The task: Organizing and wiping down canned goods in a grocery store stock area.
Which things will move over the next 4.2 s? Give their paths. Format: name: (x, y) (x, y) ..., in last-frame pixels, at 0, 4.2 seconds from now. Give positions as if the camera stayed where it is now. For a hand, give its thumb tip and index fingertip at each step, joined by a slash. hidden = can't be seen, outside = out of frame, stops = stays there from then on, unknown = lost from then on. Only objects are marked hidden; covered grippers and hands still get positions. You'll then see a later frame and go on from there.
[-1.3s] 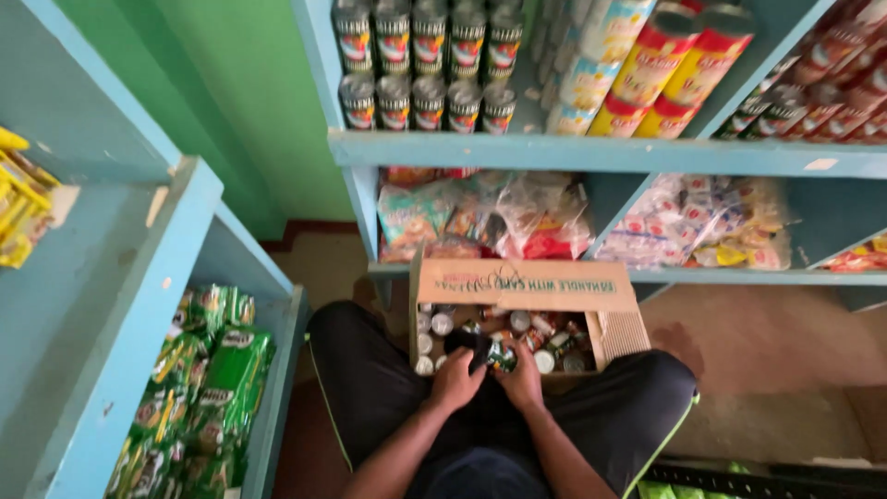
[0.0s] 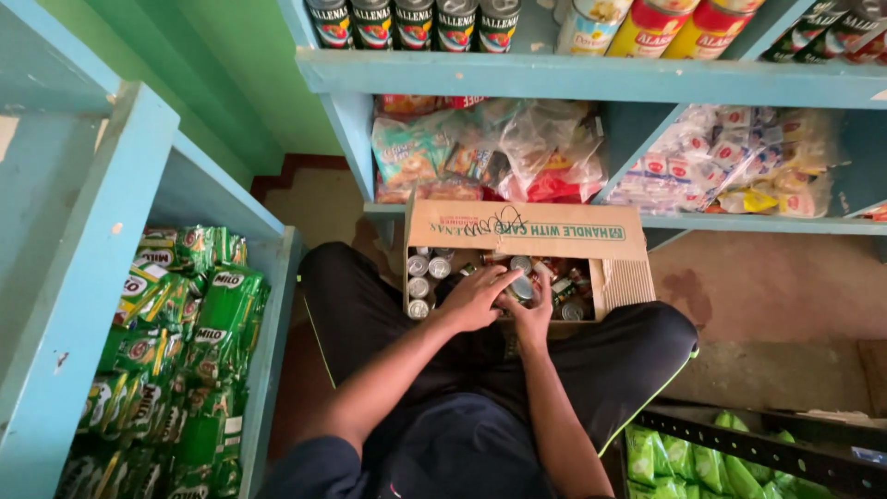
right hand: (501, 296)/(538, 266) (510, 309)/(507, 302)

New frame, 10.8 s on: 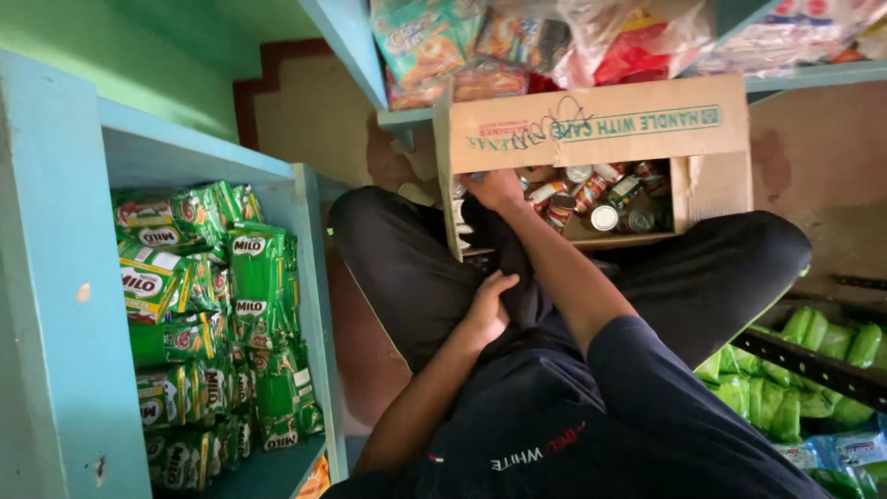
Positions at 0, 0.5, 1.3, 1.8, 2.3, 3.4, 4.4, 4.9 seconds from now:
black wiping cloth: (504, 256) (523, 265) (512, 262) (513, 254) (506, 258) (516, 253) (497, 259) (501, 260)
dark green Ballenas sardine can: (475, 177) (517, 179) (557, 289) (554, 280) (551, 270) (549, 273) (534, 275) (536, 274)
left hand: (516, 278)/(524, 266) (508, 269)/(513, 262) (550, 286)/(543, 269) (546, 280)/(548, 267) (537, 262)/(544, 252) (524, 244)/(520, 242) (522, 248)/(519, 237) (508, 241)/(503, 231)
right hand: (459, 177)/(471, 154) (508, 190)/(516, 171) (569, 269)/(546, 261) (579, 267)/(560, 256) (541, 273)/(540, 251) (538, 289)/(539, 252) (522, 290)/(537, 254) (522, 290)/(533, 253)

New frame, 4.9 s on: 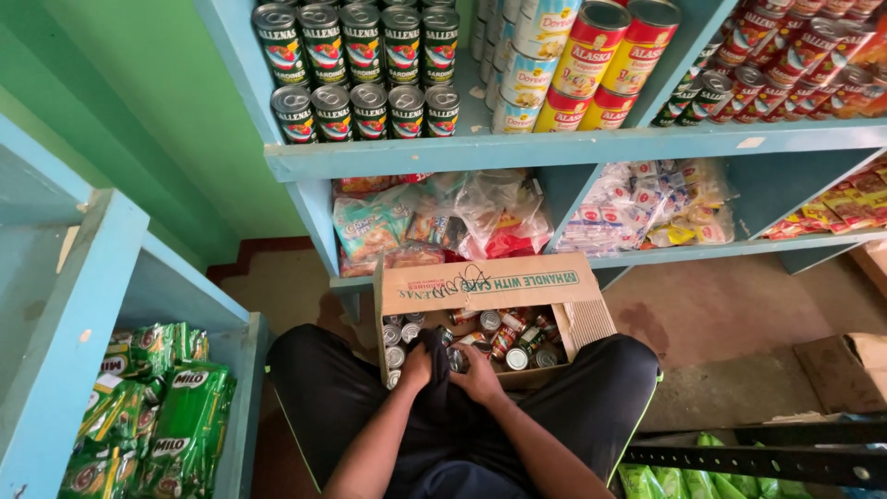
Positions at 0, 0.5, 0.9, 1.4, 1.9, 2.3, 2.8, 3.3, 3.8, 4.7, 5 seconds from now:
black wiping cloth: (435, 369) (432, 369) (430, 367) (432, 368) (432, 365) (435, 356) (442, 356) (460, 358) stops
dark green Ballenas sardine can: (456, 359) (454, 362) (453, 363) (454, 359) (453, 359) (462, 353) (469, 345) (481, 359) stops
left hand: (435, 342)/(432, 338) (427, 343)/(425, 347) (435, 340)/(433, 341) (433, 338)/(430, 341) (434, 338)/(432, 341) (435, 335)/(435, 329) (445, 318)/(452, 330) (457, 348)/(455, 348) (453, 357)/(458, 347) (455, 359)/(464, 342) (446, 359)/(455, 341)
right hand: (447, 374)/(452, 342) (454, 377)/(444, 347) (460, 378)/(440, 353) (447, 373)/(453, 345) (450, 375)/(447, 342) (450, 368)/(453, 334) (467, 371)/(462, 327) (479, 340)/(468, 343) (477, 339)/(467, 342) (484, 338)/(475, 339) (482, 337)/(475, 336)

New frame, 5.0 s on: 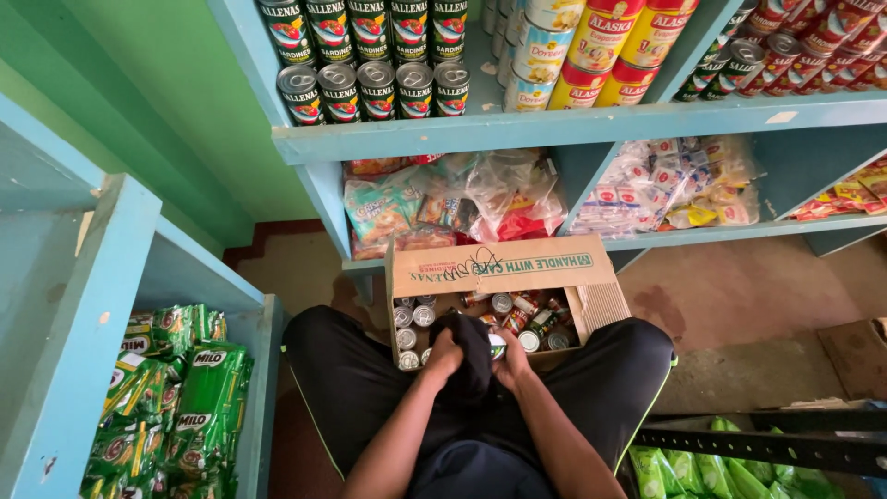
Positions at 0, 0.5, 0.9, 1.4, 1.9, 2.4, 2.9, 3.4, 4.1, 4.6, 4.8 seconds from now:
dark green Ballenas sardine can: (493, 345) (495, 339) (488, 345) (487, 342) (482, 332) (473, 332) (475, 337) (475, 336) (479, 338) (494, 341) (492, 343)
left hand: (459, 347)/(469, 329) (469, 347)/(475, 332) (464, 340)/(462, 324) (460, 338)/(459, 322) (462, 337)/(455, 332) (443, 323)/(456, 327) (446, 323)/(458, 330) (445, 323)/(456, 327) (448, 325)/(463, 327) (479, 346)/(471, 336) (480, 342)/(474, 332)
right hand: (495, 326)/(489, 325) (500, 321)/(494, 322) (497, 322)/(491, 323) (492, 324)/(487, 323) (487, 341)/(491, 312) (477, 338)/(477, 309) (780, 461)/(761, 366) unknown

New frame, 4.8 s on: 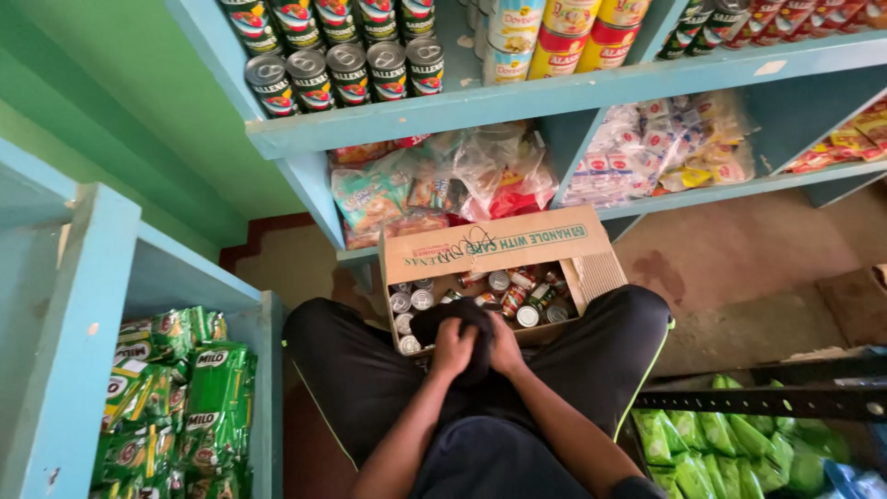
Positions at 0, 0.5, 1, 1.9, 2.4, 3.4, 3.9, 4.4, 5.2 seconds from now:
left hand: (477, 326)/(470, 317) (479, 333)/(474, 318) (465, 333)/(467, 322) (469, 345)/(467, 324) (469, 345)/(466, 324) (478, 353)/(468, 332) (487, 354)/(479, 330) (482, 346)/(474, 324) (469, 339)/(469, 333)
right hand: (474, 333)/(476, 310) (477, 337)/(470, 310) (470, 348)/(470, 316) (479, 359)/(470, 323) (480, 361)/(469, 328) (477, 344)/(480, 312) (472, 396)/(496, 298) (741, 485)/(737, 405) (477, 344)/(470, 316)

